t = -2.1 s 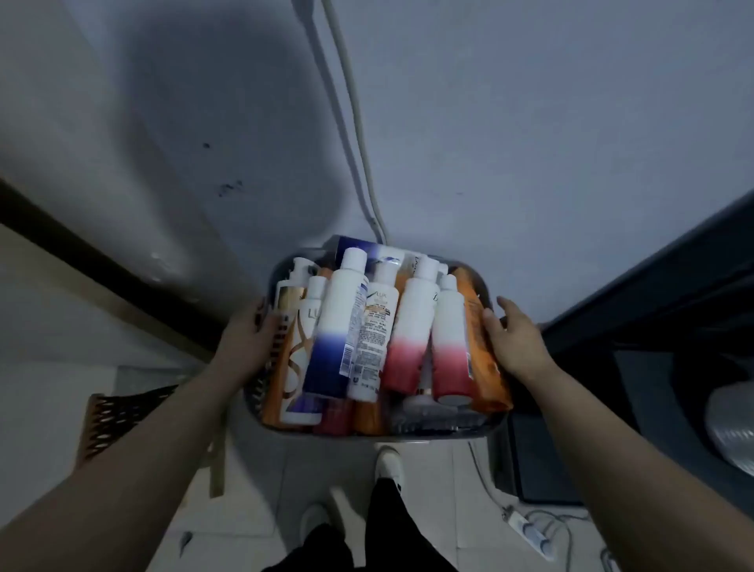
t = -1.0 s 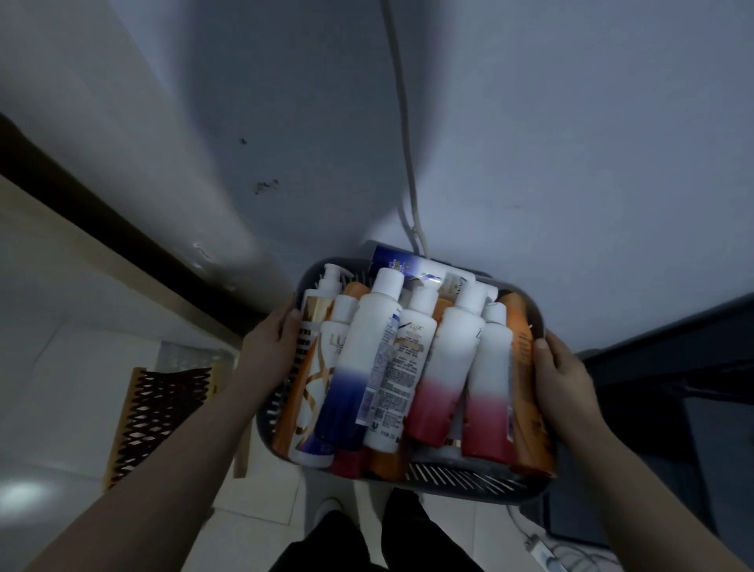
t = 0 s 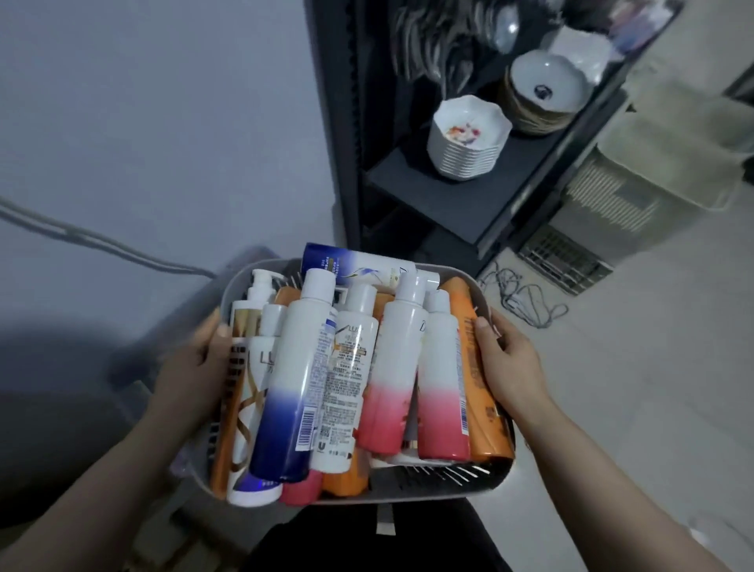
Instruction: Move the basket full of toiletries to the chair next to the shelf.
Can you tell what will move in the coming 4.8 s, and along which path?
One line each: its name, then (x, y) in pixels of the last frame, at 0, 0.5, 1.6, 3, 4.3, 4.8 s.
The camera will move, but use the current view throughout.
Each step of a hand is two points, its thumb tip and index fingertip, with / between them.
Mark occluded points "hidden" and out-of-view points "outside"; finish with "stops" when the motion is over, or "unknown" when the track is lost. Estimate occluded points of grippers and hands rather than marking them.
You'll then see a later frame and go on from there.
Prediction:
gray plastic basket of toiletries: (353, 383) (614, 425) outside outside outside outside
white and blue Dove bottle: (296, 377) (576, 392) outside outside outside outside
white and pink Dove bottle: (442, 377) (702, 459) outside outside outside outside
white and purple Lux bottle: (258, 407) (528, 402) outside outside outside outside
white and purple Lux bottle: (346, 380) (610, 414) outside outside outside outside
white and pink Dove bottle: (395, 364) (650, 422) outside outside outside outside
white and pink Dove bottle: (302, 489) (524, 495) (745, 346) hidden hidden hidden
left hand: (224, 324)/(247, 329) (547, 320)/(527, 299) outside outside outside outside
right hand: (482, 317)/(476, 303) outside outside outside outside outside

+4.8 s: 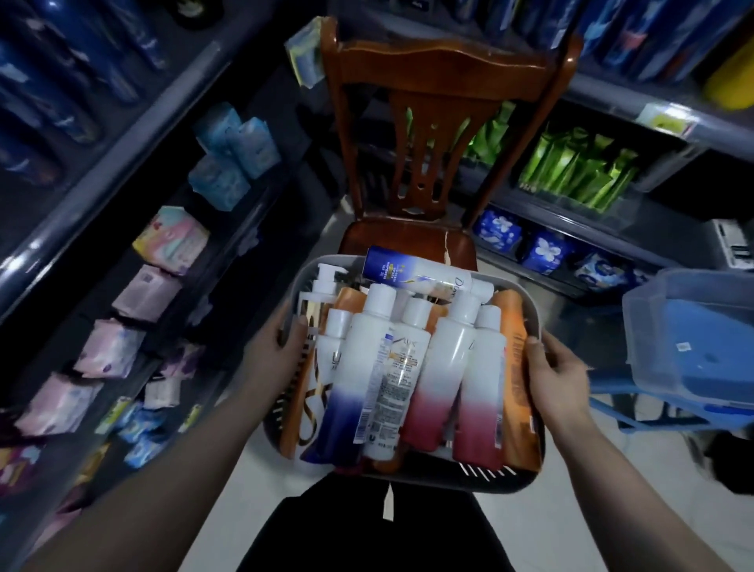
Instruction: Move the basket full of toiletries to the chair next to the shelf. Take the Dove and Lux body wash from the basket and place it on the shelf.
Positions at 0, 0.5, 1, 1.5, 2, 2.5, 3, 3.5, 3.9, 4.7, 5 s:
gray plastic basket of toiletries: (406, 374) (406, 313) (409, 283) stops
white and blue Dove bottle: (356, 376) (368, 282) (377, 248) (378, 239) (378, 239) (378, 239) (382, 238) (386, 239) (379, 226) (273, 144) (2, 227)
white and pink Dove bottle: (482, 388) (465, 298) (461, 266) (454, 256) (454, 256) (454, 256) (453, 252) (455, 254) (478, 245) (383, 107) (138, 104)
white and purple Lux bottle: (318, 387) (337, 297) (351, 261) (355, 255) stops
white and purple Lux bottle: (398, 381) (399, 291) (404, 258) stops
white and pink Dove bottle: (442, 373) (435, 297) (435, 268) stops
left hand: (302, 315)/(299, 291) (326, 236)/(324, 223) (339, 211)/(340, 197) (340, 220)/(338, 206) (341, 225)/(334, 205) (347, 207)/(336, 186) (401, 235)/(377, 201) (397, 236)/(380, 210) (390, 220)/(378, 196) (280, 151)/(269, 117) outside/(24, 166)
right hand: (536, 337)/(529, 323) (509, 262)/(501, 255) (500, 234)/(496, 231) (489, 237)/(485, 234) (489, 237)/(487, 236) (475, 224)/(487, 210) (436, 247)/(475, 227) (445, 253)/(472, 244) (477, 234)/(476, 238) (385, 107)/(365, 96) (130, 107)/(118, 91)

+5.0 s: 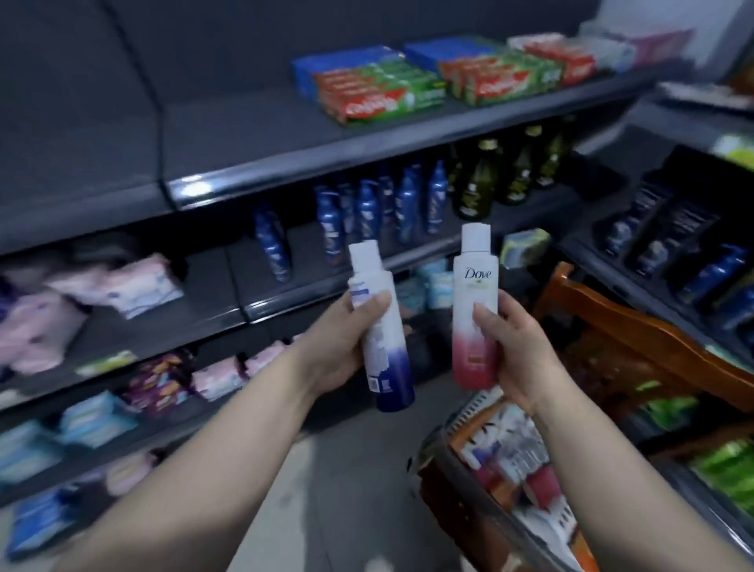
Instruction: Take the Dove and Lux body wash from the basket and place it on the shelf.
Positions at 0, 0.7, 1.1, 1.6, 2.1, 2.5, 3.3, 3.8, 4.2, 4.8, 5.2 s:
white and blue Dove bottle: (381, 328) outside outside outside outside outside outside stops
white and pink Dove bottle: (475, 308) outside outside outside outside outside outside stops
left hand: (397, 299)/(400, 302) outside outside outside outside outside outside outside (67, 341)/(60, 278) (393, 354)/(411, 309) (476, 392)/(487, 353)
right hand: (475, 311)/(465, 293) outside outside outside outside outside outside outside (116, 349)/(141, 289) (439, 424)/(479, 394) (542, 462)/(582, 440)

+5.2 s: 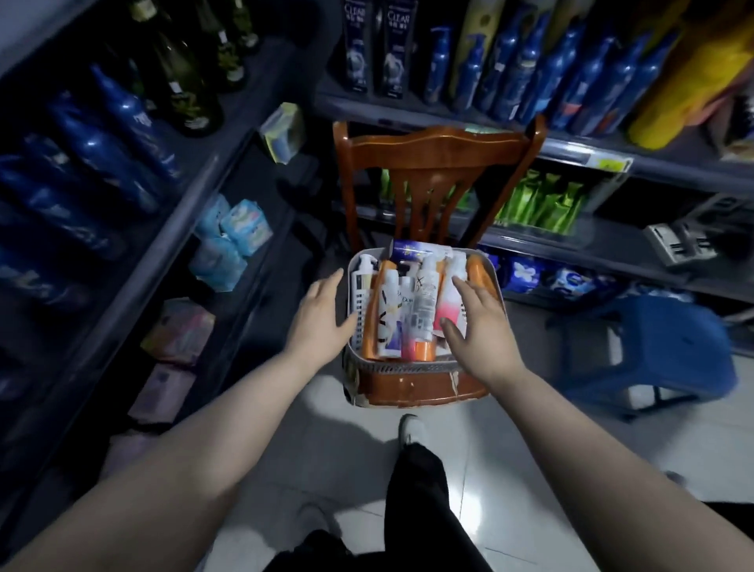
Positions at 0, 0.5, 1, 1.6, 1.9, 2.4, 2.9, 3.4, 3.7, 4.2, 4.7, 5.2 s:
white and purple Lux bottle: (390, 314) (390, 314) (387, 316) (343, 296) (258, 322) outside hidden hidden hidden hidden hidden hidden
white and purple Lux bottle: (424, 301) (424, 301) (423, 308) (399, 261) (296, 242) hidden hidden hidden hidden hidden hidden hidden
left hand: (356, 310)/(337, 267) (396, 308)/(379, 283) (397, 302)/(382, 297) (344, 282)/(340, 273) (249, 298)/(255, 289) outside unknown
right hand: (444, 318)/(455, 276) (424, 273)/(431, 243) (413, 271)/(421, 260) (398, 234)/(385, 209) (293, 192)/(256, 145) unknown

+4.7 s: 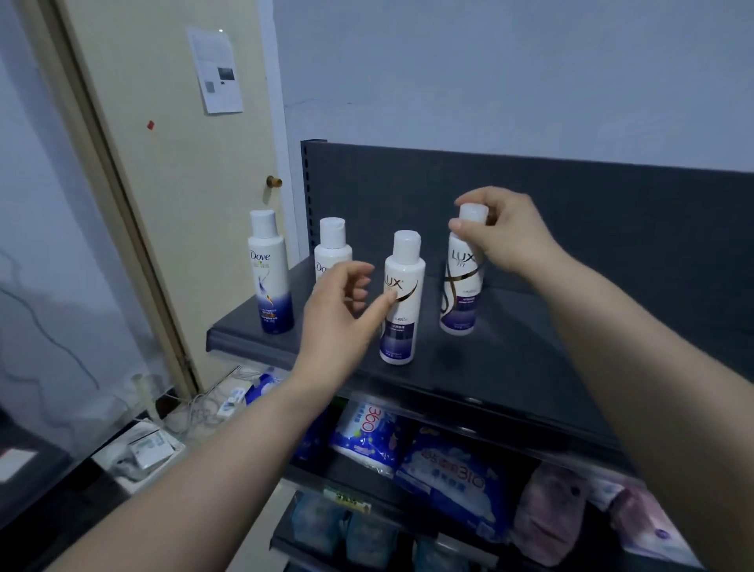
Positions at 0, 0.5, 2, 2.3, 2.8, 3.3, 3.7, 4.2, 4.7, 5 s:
white and purple Lux bottle: (464, 271) (434, 279) hidden hidden hidden hidden hidden hidden hidden hidden
left hand: (391, 294)/(374, 271) (382, 332)/(370, 308) unknown
right hand: (451, 221)/(454, 204) (430, 217)/(436, 205) unknown

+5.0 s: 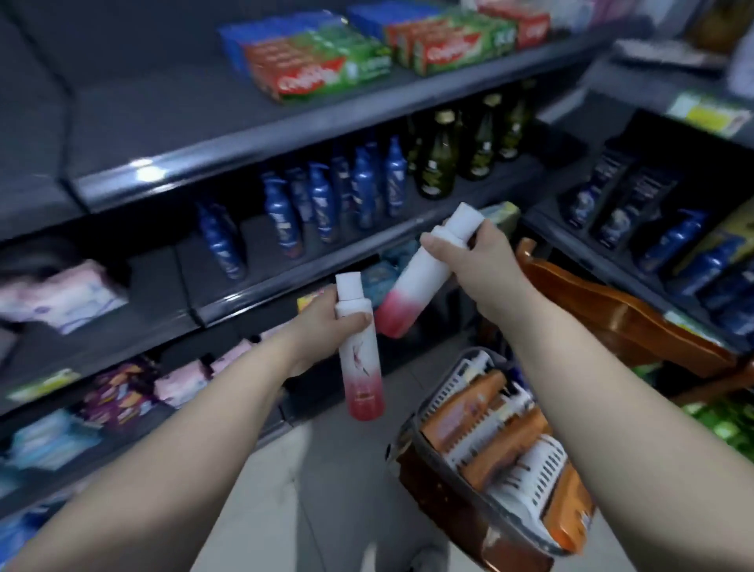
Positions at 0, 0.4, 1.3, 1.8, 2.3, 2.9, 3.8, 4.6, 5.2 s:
white and pink Dove bottle: (426, 271) (72, 297) outside hidden hidden outside outside stops
white and pink Dove bottle: (358, 347) (71, 409) outside hidden hidden outside hidden outside outside
left hand: (366, 316)/(365, 298) (57, 361)/(52, 355) outside unknown
right hand: (422, 236)/(439, 230) (32, 222)/(90, 236) unknown

